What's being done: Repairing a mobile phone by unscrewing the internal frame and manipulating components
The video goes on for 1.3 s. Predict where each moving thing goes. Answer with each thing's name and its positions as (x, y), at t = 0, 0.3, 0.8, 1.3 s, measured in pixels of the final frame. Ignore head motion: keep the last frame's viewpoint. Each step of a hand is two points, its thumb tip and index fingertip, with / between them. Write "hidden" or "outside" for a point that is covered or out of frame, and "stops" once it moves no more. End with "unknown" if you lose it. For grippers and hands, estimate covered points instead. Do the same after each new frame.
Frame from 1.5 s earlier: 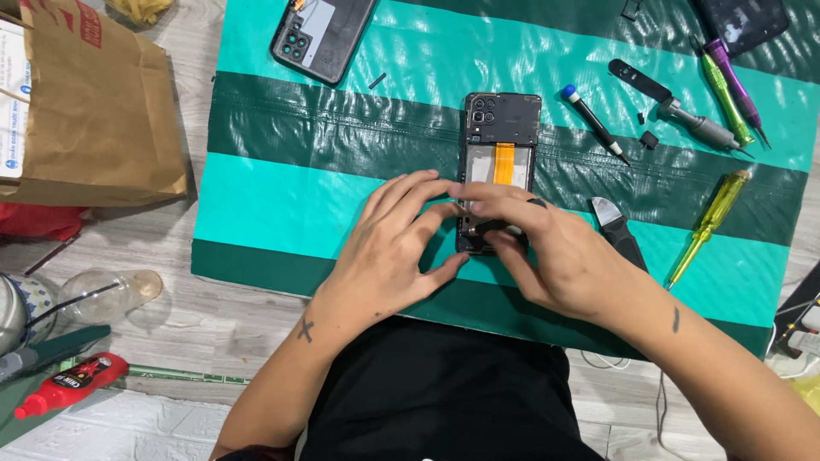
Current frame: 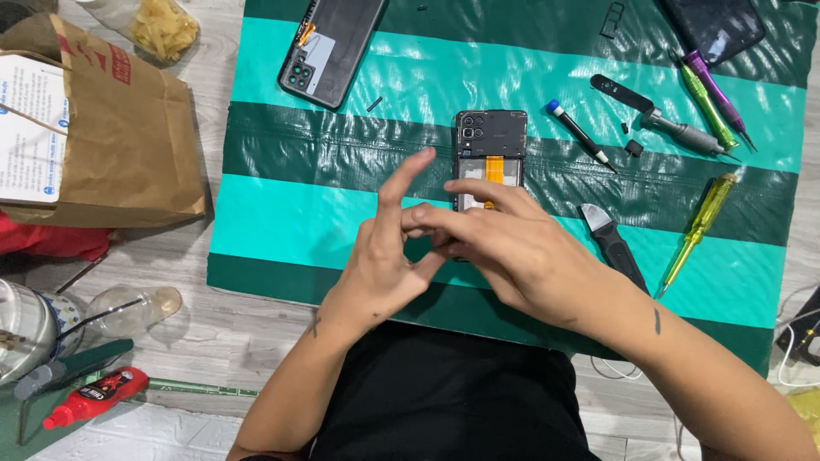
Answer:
black precision screwdriver: hidden (553, 177) (600, 193) (625, 208)
phone back cover: (331, 45) (331, 45) (334, 37) (317, 29)
left hand: (449, 251)/(430, 189) (409, 211)/(395, 134) (346, 90)/(263, 8) (313, 89)/(266, 8)
right hand: (459, 256)/(422, 216) (538, 209)/(544, 152) (592, 203)/(601, 155) (443, 235)/(497, 127)

